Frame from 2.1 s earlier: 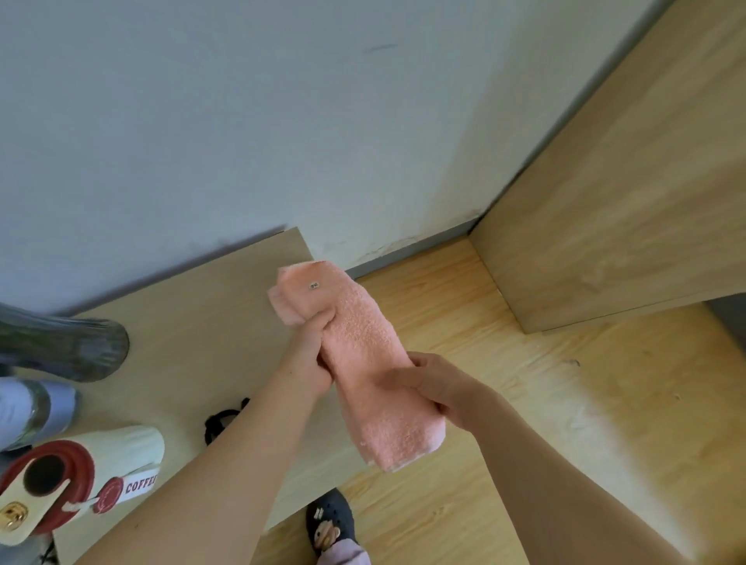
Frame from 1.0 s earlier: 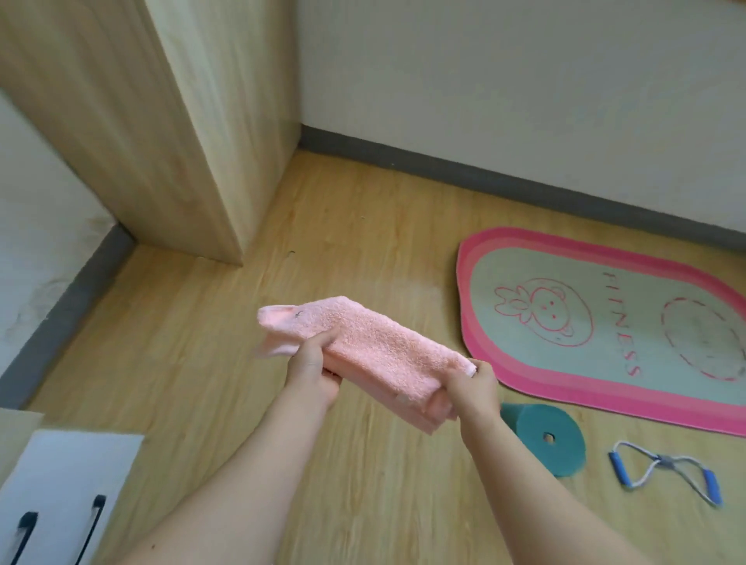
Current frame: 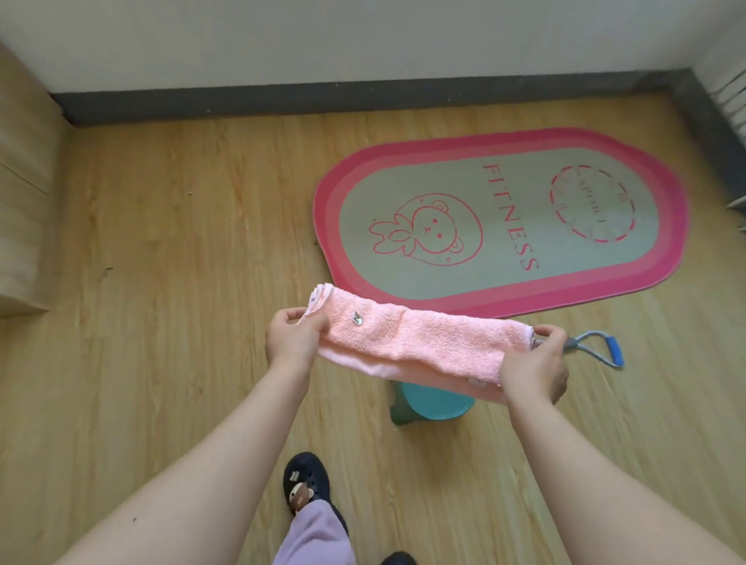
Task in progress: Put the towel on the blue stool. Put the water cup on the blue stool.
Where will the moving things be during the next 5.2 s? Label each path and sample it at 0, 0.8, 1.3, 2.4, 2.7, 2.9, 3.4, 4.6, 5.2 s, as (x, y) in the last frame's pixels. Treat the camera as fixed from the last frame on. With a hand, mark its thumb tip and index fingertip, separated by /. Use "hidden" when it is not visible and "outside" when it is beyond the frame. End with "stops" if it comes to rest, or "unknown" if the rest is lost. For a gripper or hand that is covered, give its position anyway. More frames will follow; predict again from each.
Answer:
pink folded towel: (420, 344) (454, 345) (433, 356) stops
left hand: (322, 321)/(311, 310) (391, 356)/(388, 345) (392, 377)/(377, 365) (406, 354)/(389, 329) (317, 386)/(290, 356) (181, 457)/(137, 425) outside unknown
right hand: (528, 359)/(536, 335) (517, 339)/(498, 328) (489, 355)/(478, 340) (429, 339)/(416, 330) (331, 351)/(317, 344) (208, 398)/(193, 387) outside unknown

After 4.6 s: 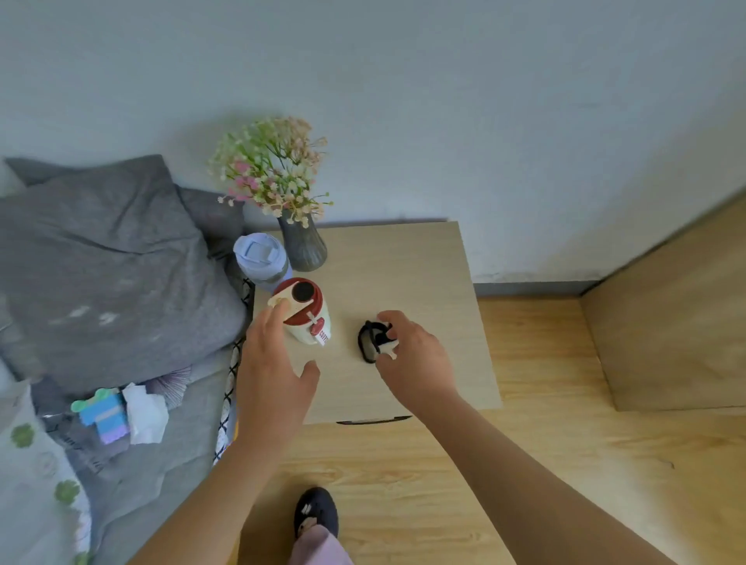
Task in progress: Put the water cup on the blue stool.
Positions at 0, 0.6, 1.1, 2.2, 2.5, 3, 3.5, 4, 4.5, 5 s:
white coffee cup with red lid: (303, 311) (297, 308) (333, 309) outside outside outside outside outside outside outside
left hand: (309, 366)/(284, 304) (274, 339)/(261, 294) (312, 340)/(309, 290) outside outside outside outside outside outside unknown
right hand: (386, 351)/(379, 311) (286, 332)/(294, 276) (313, 335)/(339, 276) outside unknown

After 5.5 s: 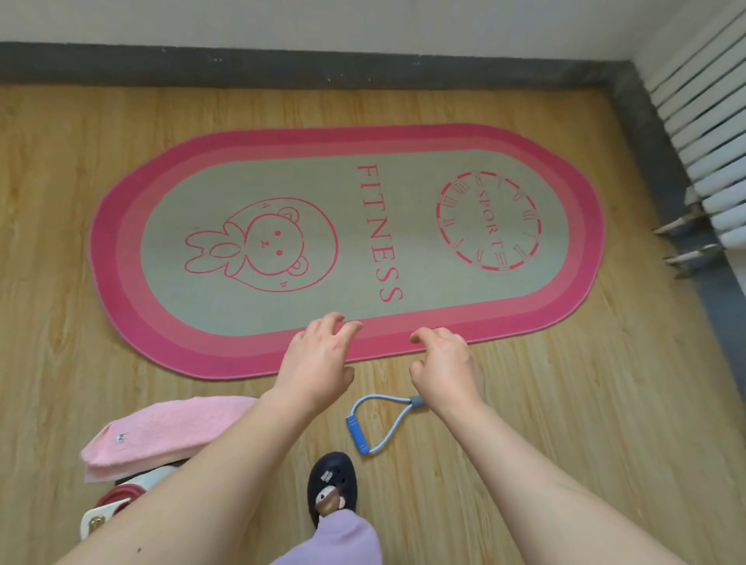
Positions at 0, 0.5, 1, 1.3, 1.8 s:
left hand: (346, 361)/(359, 315) (368, 369)/(373, 330) (348, 359)/(366, 323) (346, 346)/(364, 312) (351, 344)/(360, 305)
right hand: (423, 356)/(413, 332) (415, 359)/(402, 332) (416, 340)/(388, 314) (413, 329)/(387, 303) (415, 332)/(393, 298)

